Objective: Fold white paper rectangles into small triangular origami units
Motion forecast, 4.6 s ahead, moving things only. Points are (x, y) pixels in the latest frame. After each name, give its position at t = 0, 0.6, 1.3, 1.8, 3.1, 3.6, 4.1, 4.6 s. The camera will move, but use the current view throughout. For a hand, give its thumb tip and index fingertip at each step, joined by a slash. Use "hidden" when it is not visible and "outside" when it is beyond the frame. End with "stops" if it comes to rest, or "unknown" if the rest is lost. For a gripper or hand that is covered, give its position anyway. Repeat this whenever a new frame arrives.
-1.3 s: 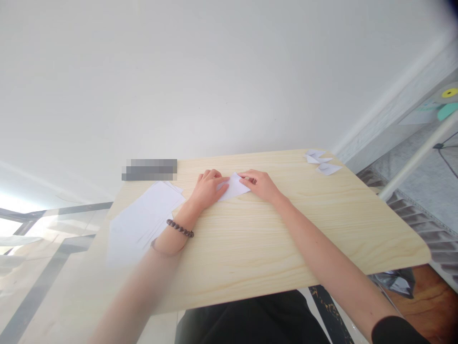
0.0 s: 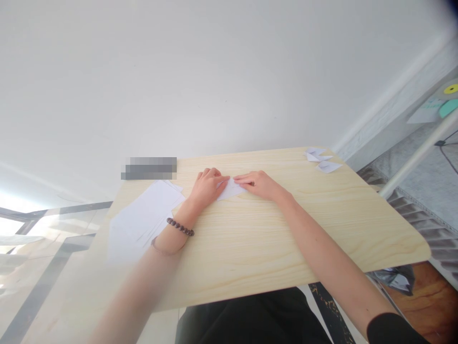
white paper sheet being folded: (232, 188) (233, 190) (236, 188) (237, 188) (229, 199) (238, 193) (230, 198) (230, 194)
right hand: (244, 186)/(233, 183) (242, 182)/(231, 180) (247, 178)/(244, 187) (252, 179)/(251, 188) (236, 184)/(236, 186) (246, 178)/(245, 182) (239, 185)/(240, 188) (247, 184)/(246, 188)

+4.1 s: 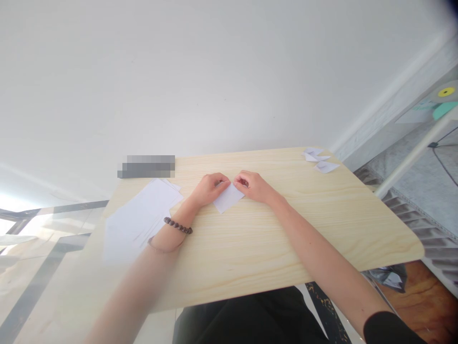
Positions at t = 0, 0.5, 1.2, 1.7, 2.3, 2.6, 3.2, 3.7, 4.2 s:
white paper sheet being folded: (228, 198) (228, 194) (230, 194) (233, 191) (234, 185) (235, 177) (234, 173) stops
right hand: (237, 184)/(239, 188) (246, 183)/(245, 188) (243, 179)/(242, 185) (246, 177)/(245, 182) (240, 184)/(236, 184) (236, 188)/(235, 186) (244, 178)/(241, 178) (241, 175)/(242, 180) (243, 174)/(246, 177)

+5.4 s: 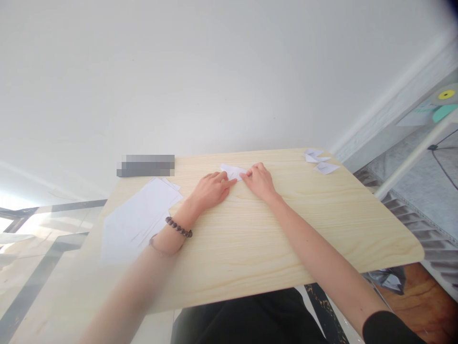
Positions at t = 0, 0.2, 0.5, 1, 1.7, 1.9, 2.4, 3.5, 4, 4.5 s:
right hand: (242, 175)/(247, 177) (242, 174)/(247, 177) (241, 176)/(247, 176) (250, 176)/(247, 169) (240, 181)/(244, 169) (245, 180)/(245, 166) (239, 182)/(244, 169) (242, 181)/(245, 167) (239, 183)/(244, 166) (254, 178)/(246, 159)

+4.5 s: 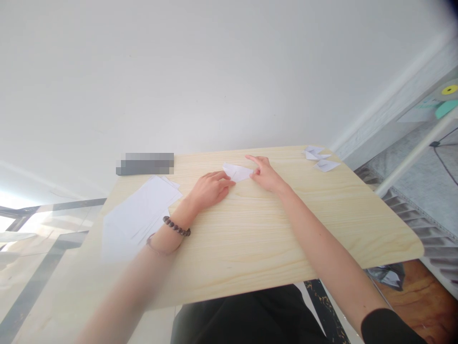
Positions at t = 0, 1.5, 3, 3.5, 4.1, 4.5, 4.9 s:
white paper sheet being folded: (238, 173) (233, 178) (232, 185) stops
left hand: (227, 188)/(235, 185) (228, 184)/(230, 170) (226, 183)/(229, 181) (225, 181)/(224, 181) (224, 186)/(229, 181) (223, 184)/(230, 182) (221, 189)/(230, 186)
right hand: (254, 176)/(246, 157) (237, 182)/(236, 169) (244, 183)/(235, 183) (243, 180)/(235, 180) (243, 182)/(234, 181) (245, 181)/(234, 182) (242, 182)/(236, 184)

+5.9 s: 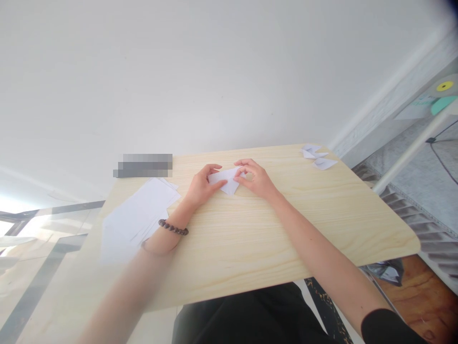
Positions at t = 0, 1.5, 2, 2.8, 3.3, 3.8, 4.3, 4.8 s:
white paper sheet being folded: (228, 180) (232, 181) (244, 175) (229, 181) (228, 183) (227, 181) stops
right hand: (237, 179)/(237, 178) (237, 180)/(236, 174) (250, 174)/(248, 167) (233, 181)/(233, 173) (234, 183)/(232, 176) (239, 182)/(235, 174) (245, 183)/(235, 169) (240, 179)/(236, 181)

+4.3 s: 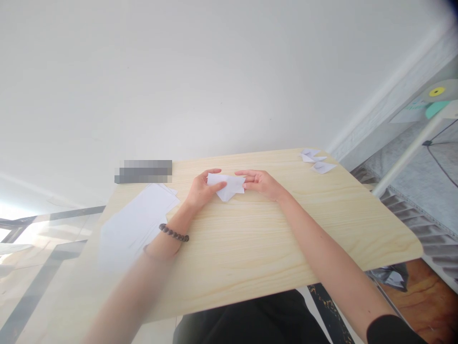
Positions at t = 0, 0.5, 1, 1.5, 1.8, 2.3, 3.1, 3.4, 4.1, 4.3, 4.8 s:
left hand: (226, 183)/(220, 172) (224, 183)/(220, 173) (225, 184)/(222, 178) (222, 186)/(225, 178) (225, 186)/(223, 175) (227, 186)/(223, 176) (222, 190)/(229, 179) (225, 189)/(229, 176) (225, 186)/(227, 178) (225, 190)/(231, 178) (229, 187)/(227, 180)
right hand: (245, 188)/(235, 174) (240, 184)/(236, 185) (240, 181)/(239, 184) (244, 177)/(246, 184) (242, 178)/(243, 184) (234, 187)/(238, 189) (242, 179)/(243, 184) (241, 179)/(243, 184) (242, 179)/(242, 183) (244, 176)/(244, 182) (239, 182)/(238, 183)

